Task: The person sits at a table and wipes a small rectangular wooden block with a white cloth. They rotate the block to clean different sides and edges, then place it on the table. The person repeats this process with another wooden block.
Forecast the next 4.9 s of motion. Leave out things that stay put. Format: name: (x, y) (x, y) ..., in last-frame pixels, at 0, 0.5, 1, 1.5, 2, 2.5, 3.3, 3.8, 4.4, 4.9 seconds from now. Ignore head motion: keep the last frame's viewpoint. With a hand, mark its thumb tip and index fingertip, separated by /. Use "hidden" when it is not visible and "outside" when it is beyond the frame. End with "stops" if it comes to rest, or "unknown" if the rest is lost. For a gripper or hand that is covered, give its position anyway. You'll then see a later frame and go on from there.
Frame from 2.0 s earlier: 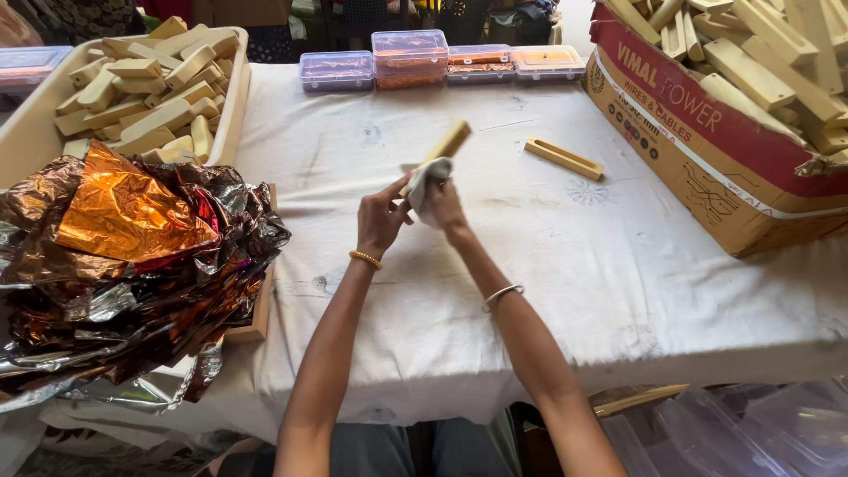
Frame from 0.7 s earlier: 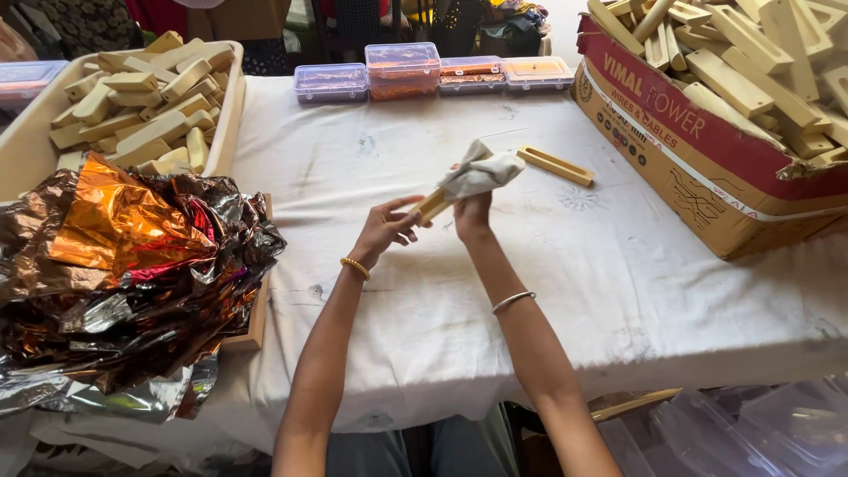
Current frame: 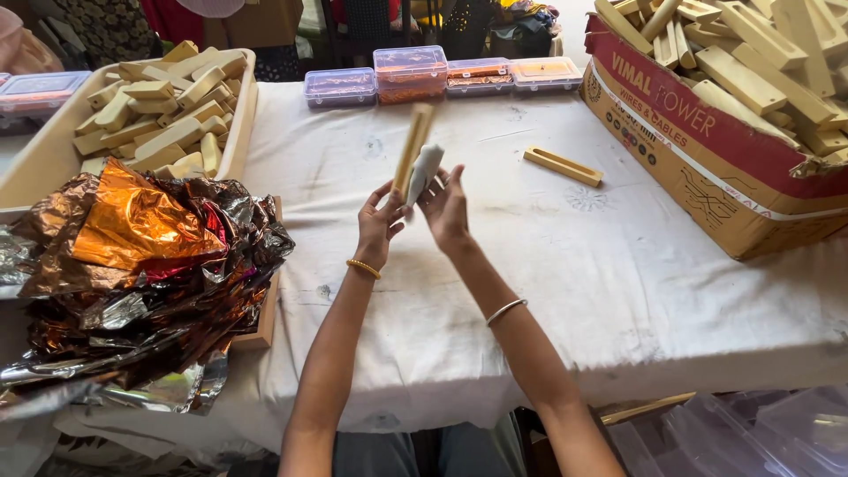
slotted wooden block: (412, 154) (456, 192) (438, 172) (464, 203) (414, 198) (413, 201) (422, 194) (415, 204) (395, 208) (400, 205)
white cloth: (424, 172) (452, 200) (425, 209) (478, 190) (433, 204) (434, 204) (455, 185) (456, 165) (410, 206) (384, 209)
left hand: (397, 191)/(396, 183) (427, 222)/(428, 207) (420, 209)/(417, 192) (441, 228)/(438, 197) (380, 178)/(362, 154) (376, 180)/(372, 169) (403, 188)/(392, 203) (388, 194)/(390, 219) (372, 192)/(378, 206) (371, 192)/(375, 209)
right hand: (459, 168)/(431, 167) (481, 159)/(466, 161) (419, 175)/(427, 166) (492, 160)/(489, 157) (415, 203)/(417, 183) (413, 215)/(422, 191) (467, 153)/(449, 175) (450, 179)/(472, 151) (416, 208)/(411, 203) (391, 223)/(383, 206)

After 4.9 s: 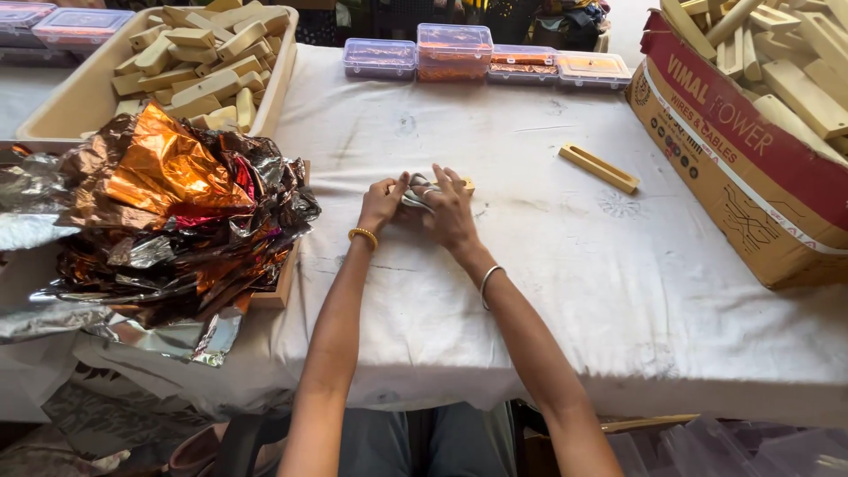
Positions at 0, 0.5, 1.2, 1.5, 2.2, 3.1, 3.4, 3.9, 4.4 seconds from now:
white cloth: (419, 192) (474, 168) (465, 191) (424, 180) (440, 178) (459, 190) (445, 183) (464, 191) (460, 192)
left hand: (408, 173)/(408, 191) (413, 183)/(399, 168) (421, 182)/(421, 147) (408, 185)/(419, 149) (424, 181)/(420, 145) (425, 184)/(422, 147) (429, 186)/(430, 149) (416, 181)/(409, 151) (409, 182)/(406, 153)
right hand: (424, 207)/(419, 189) (476, 183)/(477, 158) (470, 185)/(472, 173) (430, 182)/(430, 160) (449, 183)/(441, 162) (458, 190)/(467, 172) (447, 185)/(447, 161) (464, 190)/(459, 173) (456, 194)/(458, 168)

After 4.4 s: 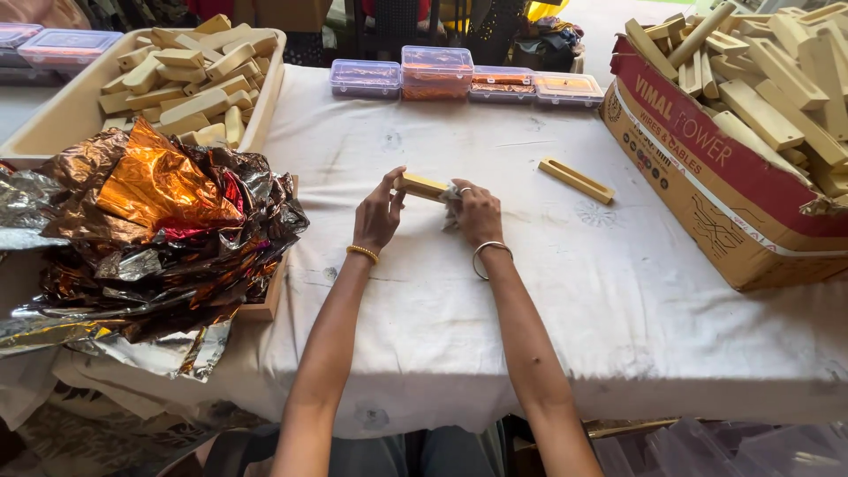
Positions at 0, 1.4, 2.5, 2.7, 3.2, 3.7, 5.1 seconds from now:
slotted wooden block: (432, 191) (422, 195) (427, 198) (421, 201) (428, 202) (421, 206) (413, 201)
white cloth: (453, 201) (441, 217) (422, 187) (438, 215) (435, 203) (435, 207) (441, 203)
left hand: (404, 192)/(402, 165) (396, 170)/(404, 166) (432, 190)/(413, 150) (403, 176)/(394, 148) (427, 186)/(418, 155) (403, 216)/(409, 190) (407, 210)/(393, 184)
right hand: (449, 203)/(451, 178) (448, 197)/(451, 192) (424, 193)/(422, 172) (436, 205)/(441, 198) (426, 216)/(432, 187) (430, 223)/(442, 196) (438, 214)/(451, 186)

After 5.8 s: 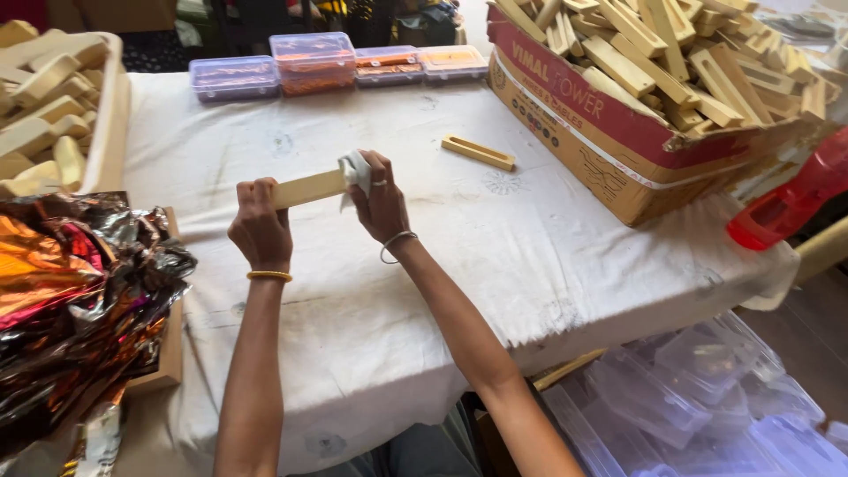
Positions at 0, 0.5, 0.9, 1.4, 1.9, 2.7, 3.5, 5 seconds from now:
slotted wooden block: (307, 189) (324, 183) (334, 167) (270, 146) (329, 153) (332, 155) (341, 166) (302, 139)
white cloth: (354, 174) (366, 170) (377, 174) (293, 210) (341, 182) (348, 189) (359, 176) (349, 185)
left hand: (286, 187)/(274, 186) (288, 182)/(278, 175) (325, 189)/(293, 179) (308, 192)/(296, 176) (321, 194)/(318, 204) (330, 197)/(326, 208) (331, 199)/(322, 214) (306, 183)/(312, 189)
right hand: (348, 181)/(363, 152) (384, 150)/(365, 155) (404, 150)/(366, 159) (287, 206)/(283, 170) (342, 159)/(343, 145) (351, 167)/(349, 163) (366, 158)/(368, 145) (359, 162)/(332, 156)

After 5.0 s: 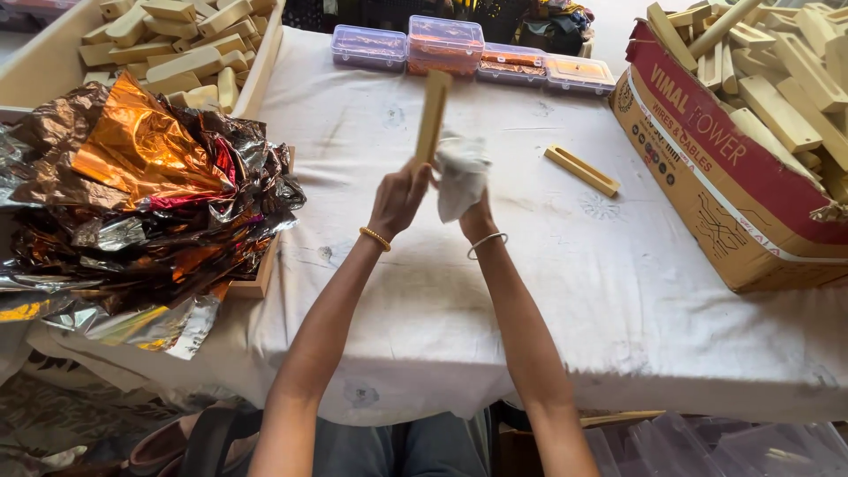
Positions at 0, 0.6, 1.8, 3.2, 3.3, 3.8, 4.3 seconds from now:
slotted wooden block: (431, 125) (470, 183) (467, 157) (476, 153) (480, 158) (482, 159) (450, 186)
white cloth: (460, 176) (487, 179) (458, 178) (456, 183) (457, 185) (462, 186) (450, 187)
left hand: (425, 165)/(425, 172) (455, 204)/(432, 220) (451, 189)/(453, 215) (446, 192)/(448, 204) (443, 193)/(445, 205) (448, 203)/(449, 200) (435, 175)/(437, 152)
right hand: (476, 157)/(450, 145) (502, 149)/(499, 146) (455, 162)/(441, 166) (451, 159)/(441, 166) (457, 157)/(447, 161) (471, 156)/(458, 162) (451, 188)/(450, 173)

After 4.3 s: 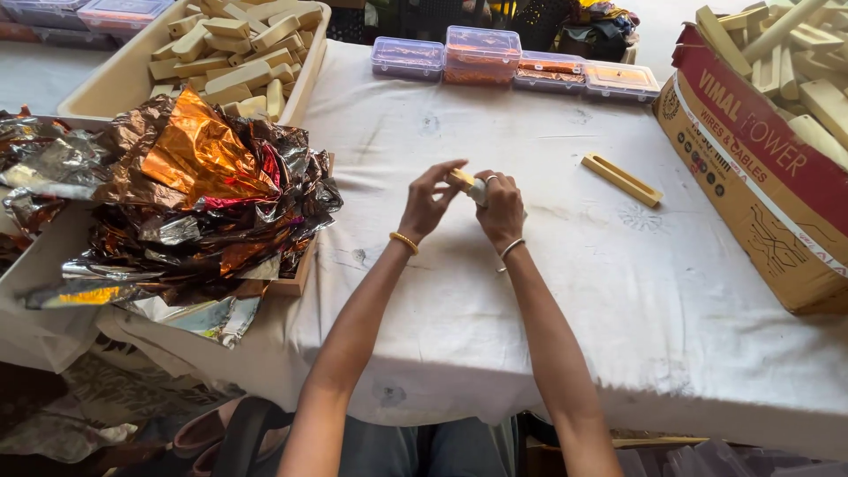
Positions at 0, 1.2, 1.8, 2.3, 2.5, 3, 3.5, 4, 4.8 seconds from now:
slotted wooden block: (478, 191) (482, 172) (505, 183) (525, 185) (533, 203) (525, 186) (511, 185) (508, 183) (369, 174)
white cloth: (478, 192) (505, 199) (528, 196) (523, 192) (558, 191) (528, 186) (518, 186) (514, 186) (605, 193)
left hand: (463, 180)/(465, 157) (447, 171)/(446, 160) (475, 196)/(476, 171) (488, 209)/(502, 196) (500, 217)/(519, 201) (499, 205)/(496, 190) (466, 188)/(475, 202) (466, 191)/(472, 204) (400, 199)/(376, 182)
right hand: (479, 194)/(478, 178) (517, 159)/(517, 162) (578, 163)/(550, 164) (532, 156)/(522, 162) (566, 163)/(558, 169) (547, 158)/(528, 162) (521, 164)/(515, 161) (512, 159)/(508, 156) (616, 200)/(623, 189)

